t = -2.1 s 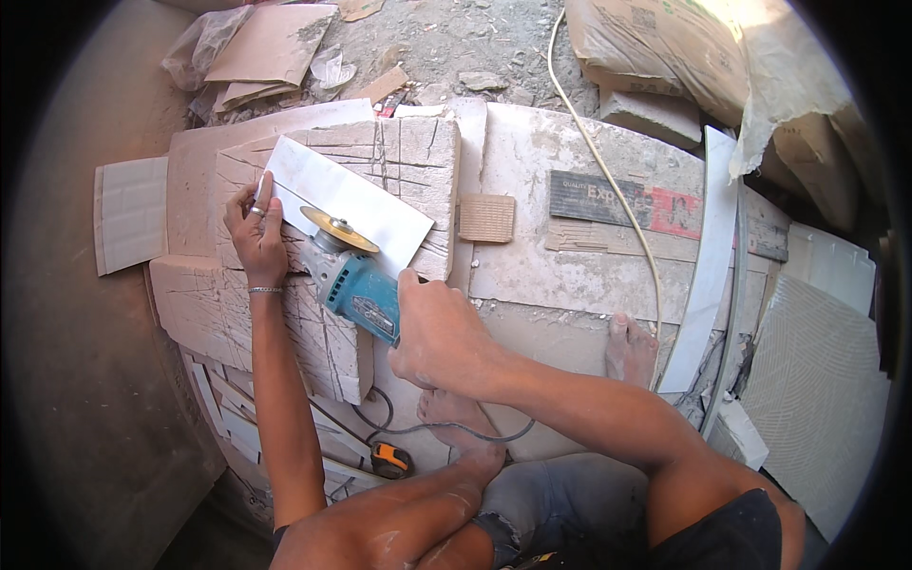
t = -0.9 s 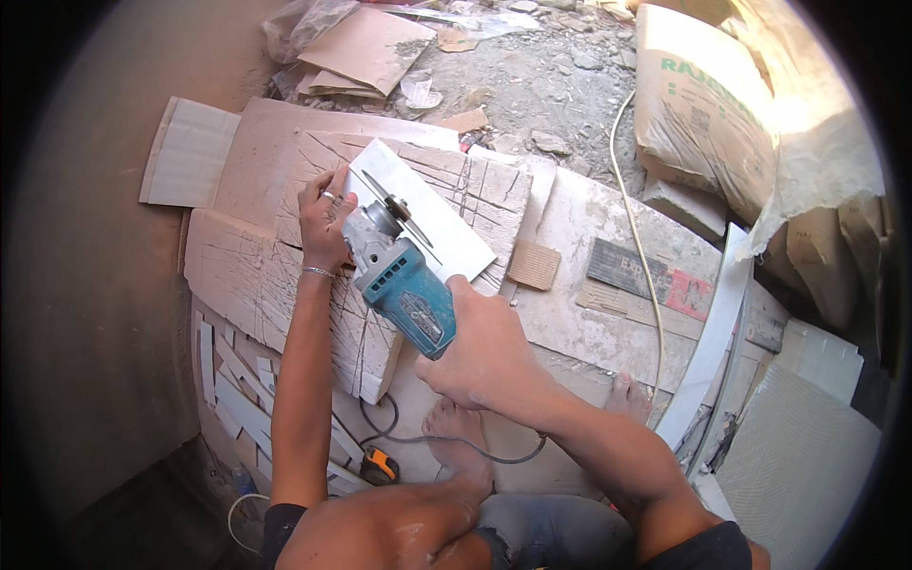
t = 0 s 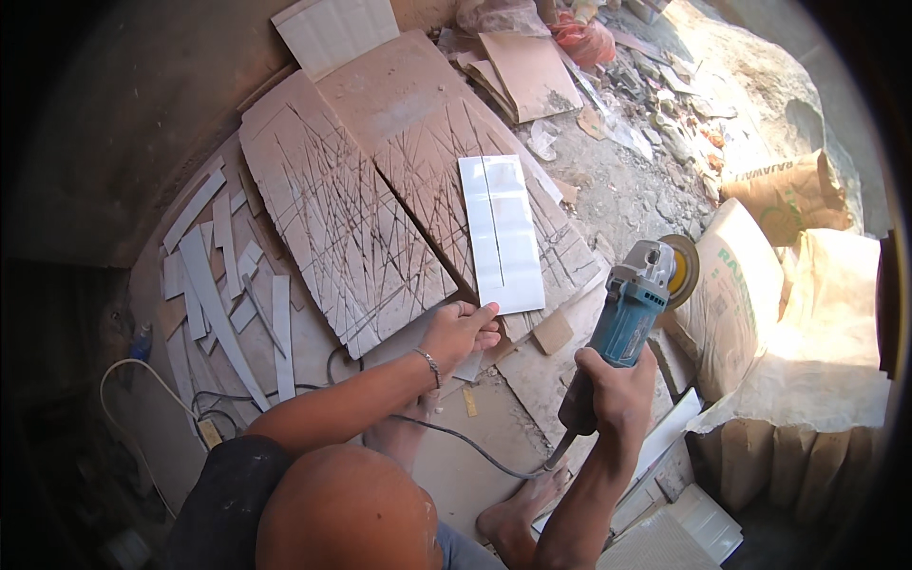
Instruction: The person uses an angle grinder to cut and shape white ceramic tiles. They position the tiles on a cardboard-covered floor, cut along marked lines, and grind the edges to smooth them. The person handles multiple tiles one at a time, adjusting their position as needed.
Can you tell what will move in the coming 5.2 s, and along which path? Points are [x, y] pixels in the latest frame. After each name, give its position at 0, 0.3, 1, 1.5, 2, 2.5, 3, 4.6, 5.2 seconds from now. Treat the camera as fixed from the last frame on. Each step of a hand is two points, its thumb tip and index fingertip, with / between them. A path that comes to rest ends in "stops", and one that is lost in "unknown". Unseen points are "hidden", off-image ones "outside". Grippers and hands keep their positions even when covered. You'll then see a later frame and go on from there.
teal angle grinder: [628, 319] [629, 320] [639, 326] [610, 320] [479, 255] [457, 238] stops
white ceramic tile: [502, 235] [497, 232] [482, 218] [533, 247] [547, 243] [528, 237] stops
left hand: [494, 306]/[490, 318] [478, 302]/[472, 306] [422, 253]/[416, 243] [466, 237]/[460, 230] [437, 223]/[441, 209] [405, 217]/[420, 218] [415, 215]/[425, 221] [422, 217]/[430, 215] [424, 217]/[429, 216]
right hand: [589, 352]/[604, 351] [588, 352]/[603, 353] [595, 356]/[610, 355] [567, 356]/[584, 350] [465, 311]/[498, 296] [450, 299]/[474, 284] stops

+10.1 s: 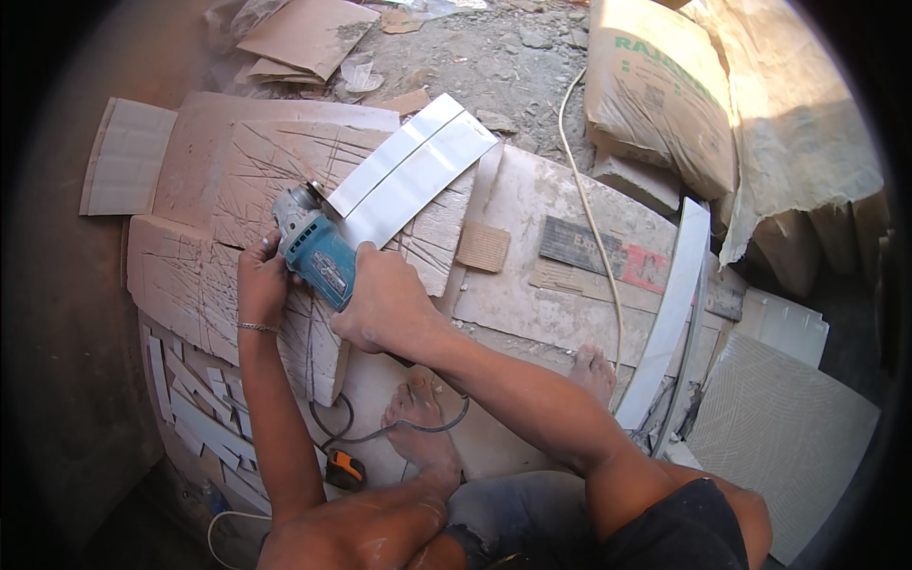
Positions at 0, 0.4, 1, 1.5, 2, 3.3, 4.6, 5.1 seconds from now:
teal angle grinder: [318, 256] [318, 255] [319, 254] [320, 254] [319, 254] [320, 255] [552, 182] [554, 182]
white ceramic tile: [408, 172] [411, 172] [412, 172] [413, 172] [413, 172] [412, 172] [405, 183] [344, 184]
left hand: [288, 250]/[297, 230] [278, 248]/[286, 232] [280, 248]/[289, 232] [280, 249]/[288, 232] [280, 250]/[289, 232] [281, 252]/[289, 232] [389, 226]/[349, 197] [319, 214]/[303, 218]
right hand: [356, 317]/[375, 278] [351, 312]/[377, 274] [358, 313]/[374, 276] [354, 313]/[375, 276] [351, 313]/[376, 273] [353, 313]/[377, 275] [525, 233]/[539, 224] [526, 235]/[541, 228]

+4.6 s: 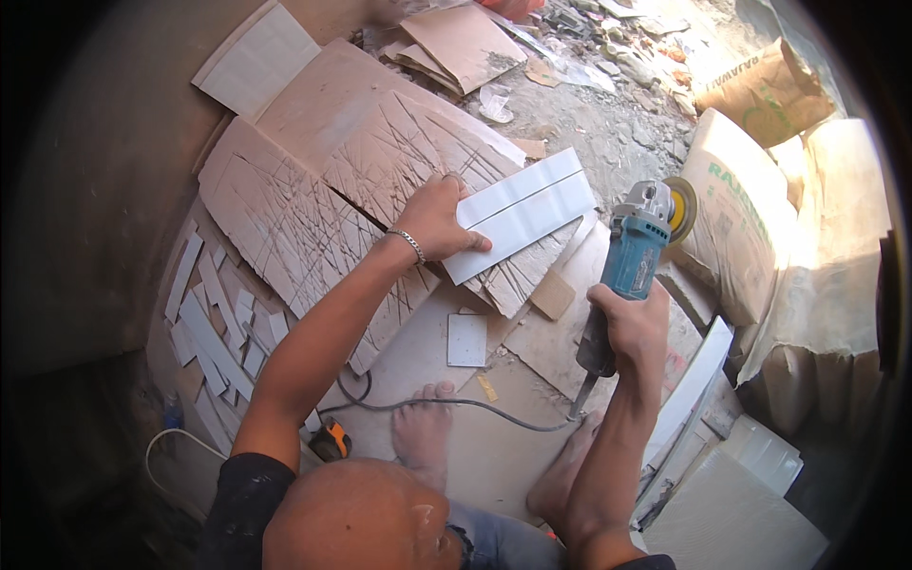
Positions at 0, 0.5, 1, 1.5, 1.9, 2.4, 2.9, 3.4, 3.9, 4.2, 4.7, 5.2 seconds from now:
teal angle grinder: [634, 261] [637, 261] [625, 257] [634, 276] [631, 280] [629, 286] [626, 292] [616, 275] [627, 235] [664, 195] [725, 303] [661, 293]
white ceramic tile: [516, 214] [471, 190] [448, 164] [473, 196] [472, 211] [478, 216] [463, 226] [447, 230] [447, 230] [447, 230] [462, 239] [379, 231]
left hand: [485, 243]/[461, 203] [435, 204]/[418, 200] [415, 226]/[418, 216] [488, 260]/[487, 240] [439, 281]/[406, 236] [470, 296]/[432, 227] [464, 220]/[464, 133] [550, 419]/[547, 360] [616, 365]/[599, 326] [635, 340]/[615, 301] [475, 187]/[398, 169] [382, 184]/[339, 178]
right hand: [600, 292]/[612, 290] [602, 293]/[614, 293] [589, 295]/[601, 295] [596, 312]/[608, 313] [591, 319]/[604, 316] unknown

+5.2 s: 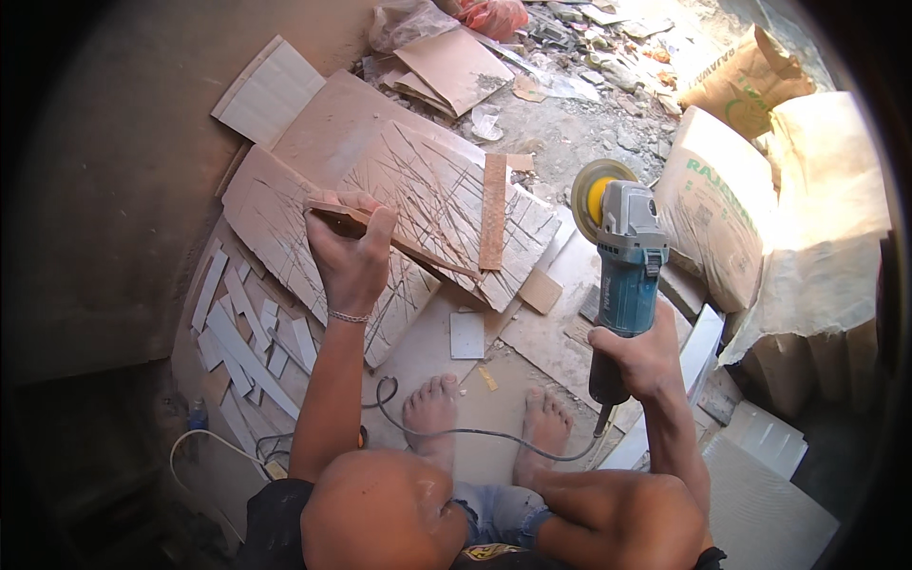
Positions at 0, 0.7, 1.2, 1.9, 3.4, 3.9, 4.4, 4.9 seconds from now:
teal angle grinder: [627, 278] [562, 315] [539, 311] stops
white ceramic tile: [388, 239] [445, 312] [439, 302] [445, 302] stops
left hand: [389, 204]/[356, 200] [478, 348]/[425, 348] [475, 359]/[423, 334] [482, 359]/[429, 338] [482, 361]/[429, 340] [482, 360]/[429, 339] [482, 360]/[426, 339] [491, 364]/[428, 338]
right hand: [597, 334]/[611, 318] [552, 367]/[565, 338] [538, 361]/[553, 333] stops

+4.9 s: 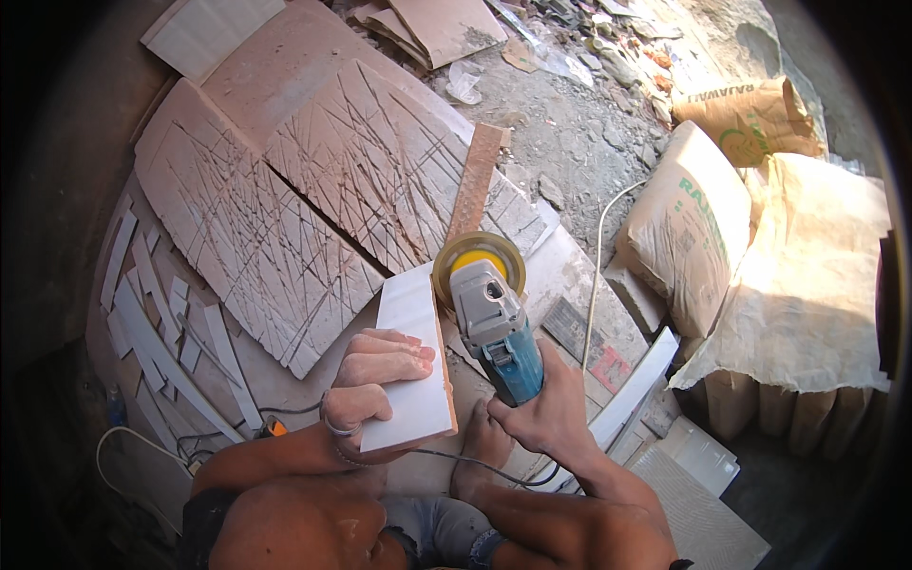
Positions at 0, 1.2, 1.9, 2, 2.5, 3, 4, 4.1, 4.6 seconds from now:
left hand: [464, 433]/[386, 408] [458, 427]/[388, 410] [460, 426]/[389, 407] [459, 428]/[388, 407] [456, 425]/[388, 407] [457, 430]/[388, 409] [458, 430]/[383, 403] [456, 428]/[381, 401] [446, 395]/[377, 393]

